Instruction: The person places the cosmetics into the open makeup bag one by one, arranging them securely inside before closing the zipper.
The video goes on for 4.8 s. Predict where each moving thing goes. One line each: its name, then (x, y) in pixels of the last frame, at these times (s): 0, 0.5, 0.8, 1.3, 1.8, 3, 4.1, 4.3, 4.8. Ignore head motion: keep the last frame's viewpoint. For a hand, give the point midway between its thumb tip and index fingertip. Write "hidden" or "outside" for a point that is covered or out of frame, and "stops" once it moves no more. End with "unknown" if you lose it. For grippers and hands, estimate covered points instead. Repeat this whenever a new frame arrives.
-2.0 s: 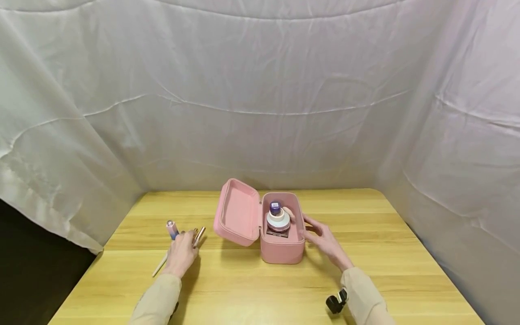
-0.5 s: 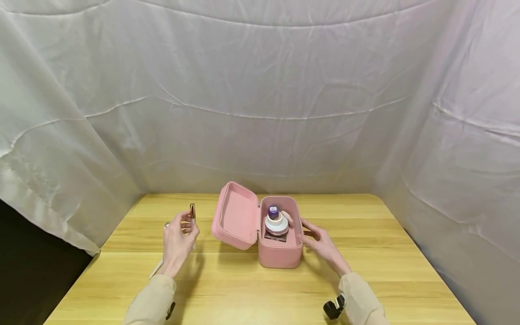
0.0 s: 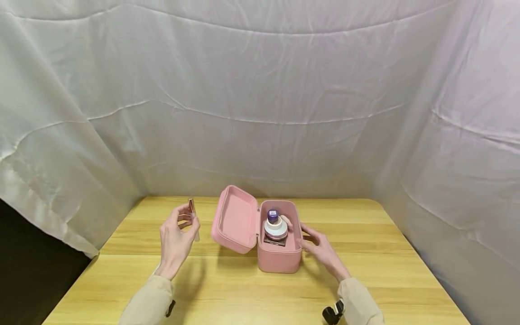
slim pale pink tube with rose-gold cap: (195, 218) (202, 209) (211, 210) (229, 210) (247, 211) (269, 229) (274, 237) (274, 238) (279, 240)
left hand: (195, 213) (203, 207) (213, 206) (230, 205) (249, 206) (276, 216) (278, 235) stops

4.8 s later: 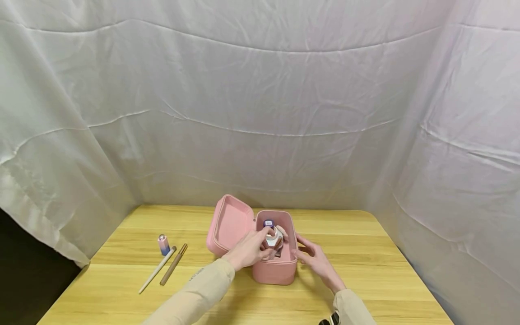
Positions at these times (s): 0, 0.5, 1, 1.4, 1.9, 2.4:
left hand: (274, 244) (274, 241) (262, 217) (220, 198) (187, 215) (184, 235)

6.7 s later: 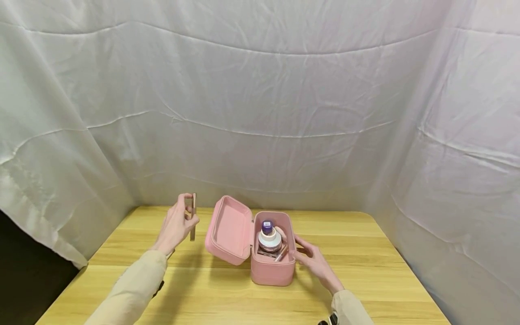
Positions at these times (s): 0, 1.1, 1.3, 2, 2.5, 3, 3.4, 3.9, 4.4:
slim brown tube with gold cap: (193, 217) (229, 204) (237, 209) (259, 231) (266, 244) (268, 247) (270, 249) (275, 253) (275, 253)
left hand: (196, 206) (228, 193) (237, 198) (263, 219) (273, 233) (271, 243) (272, 248) (272, 245) (270, 242)

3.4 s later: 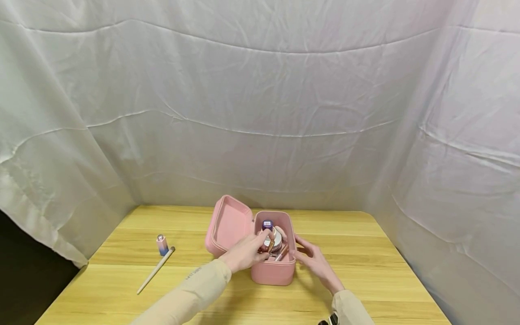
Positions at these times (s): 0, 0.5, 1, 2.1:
left hand: (272, 248) (273, 245) (270, 241) (185, 194)

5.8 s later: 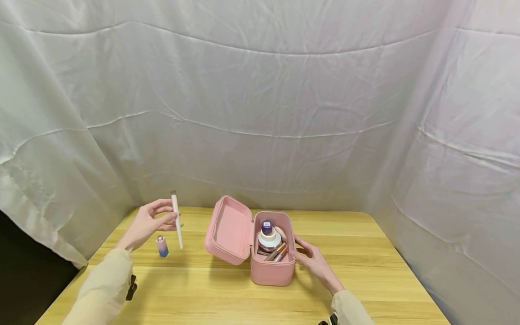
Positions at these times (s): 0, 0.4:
white makeup brush: (177, 220) (198, 211)
left hand: (179, 210) (196, 203)

